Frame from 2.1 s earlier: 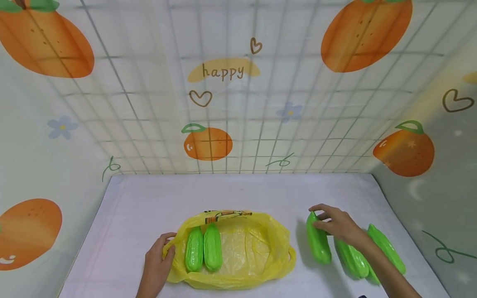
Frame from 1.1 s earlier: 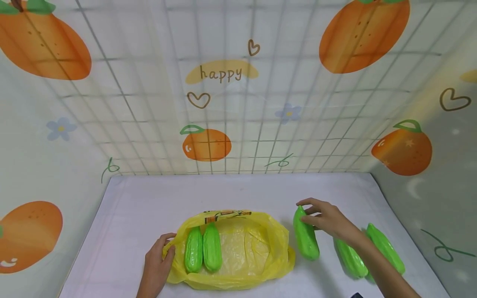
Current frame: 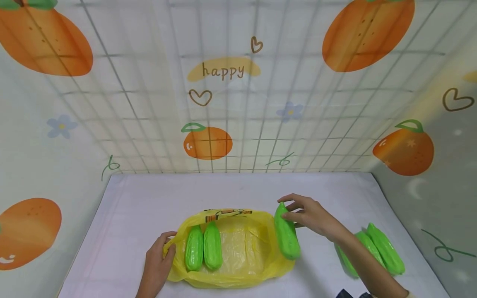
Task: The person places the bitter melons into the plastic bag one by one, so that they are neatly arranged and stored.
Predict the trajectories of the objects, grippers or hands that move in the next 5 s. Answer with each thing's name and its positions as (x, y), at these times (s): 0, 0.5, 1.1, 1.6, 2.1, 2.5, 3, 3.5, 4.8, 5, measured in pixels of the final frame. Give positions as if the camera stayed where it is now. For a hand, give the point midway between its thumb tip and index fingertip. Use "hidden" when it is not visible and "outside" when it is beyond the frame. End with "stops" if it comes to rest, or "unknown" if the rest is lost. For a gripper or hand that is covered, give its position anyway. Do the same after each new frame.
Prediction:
green bitter melon: (287, 233) (274, 241) (261, 246) (249, 251) (238, 252) (231, 249) stops
right hand: (293, 205) (279, 214) (267, 219) (257, 222) (249, 226) (245, 224) (242, 222) (242, 222) (254, 220) (262, 218)

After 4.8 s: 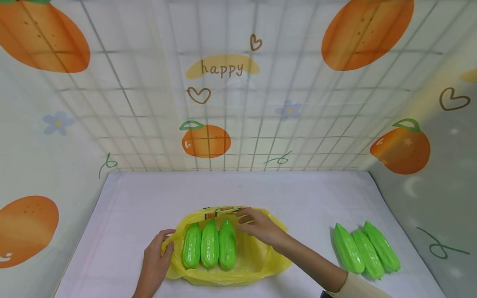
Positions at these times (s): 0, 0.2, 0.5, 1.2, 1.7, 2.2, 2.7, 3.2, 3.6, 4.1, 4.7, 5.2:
green bitter melon: (349, 249) (349, 249) (349, 249) (349, 249) (349, 249) (349, 249) (347, 250) (345, 251) (346, 251) (342, 246) (329, 239) (317, 233)
right hand: (252, 218) (261, 216) (277, 214) (328, 210) (352, 216) (353, 221) (349, 224) (343, 227) (343, 227) (341, 222) (334, 215) (323, 209)

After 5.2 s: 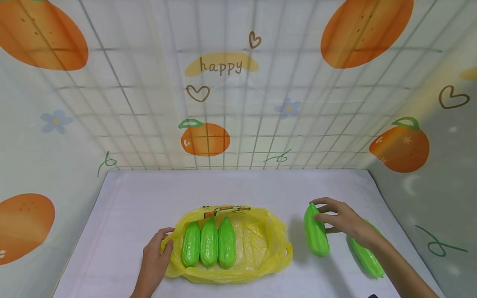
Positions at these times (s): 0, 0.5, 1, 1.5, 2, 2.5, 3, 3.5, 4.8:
green bitter melon: (316, 231) (300, 229) (284, 228) (269, 231) (254, 237) (249, 244) stops
right hand: (322, 208) (309, 204) (294, 204) (279, 206) (265, 212) (260, 219) (258, 221) (258, 220) (262, 217)

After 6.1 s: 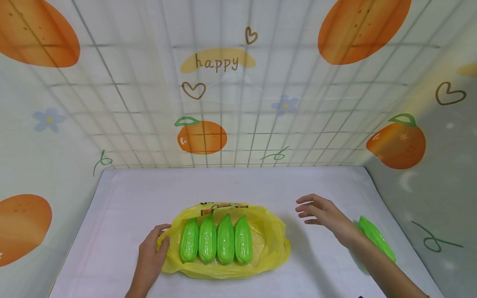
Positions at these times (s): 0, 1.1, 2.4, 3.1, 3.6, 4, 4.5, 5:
green bitter melon: (364, 248) (364, 248) (363, 250) (359, 258) (354, 257) (346, 248) (327, 235) (305, 228)
right hand: (312, 201) (362, 214) (357, 223) (353, 234) (355, 232) (351, 224) (335, 213) (314, 207)

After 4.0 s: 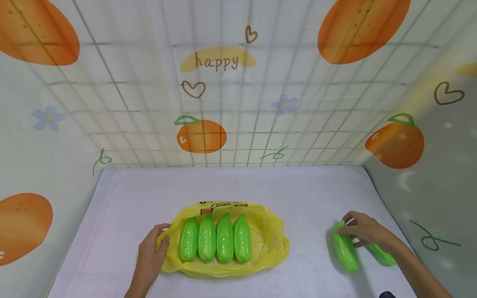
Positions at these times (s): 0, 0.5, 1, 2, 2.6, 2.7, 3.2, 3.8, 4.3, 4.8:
green bitter melon: (345, 247) (326, 233) (304, 226) (272, 226) (261, 235) stops
right hand: (350, 223) (333, 212) (313, 206) (279, 205) (268, 214) (267, 215) (266, 215) (265, 216) (271, 211) (302, 206)

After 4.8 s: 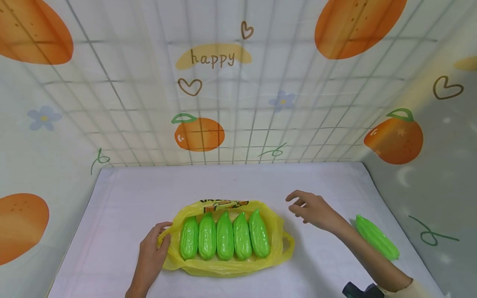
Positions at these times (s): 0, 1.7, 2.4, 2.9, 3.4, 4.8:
green bitter melon: (377, 238) (374, 244) (369, 241) (357, 236) (333, 230) (262, 230)
right hand: (300, 203) (373, 220) (374, 219) (366, 214) (344, 208) (274, 205)

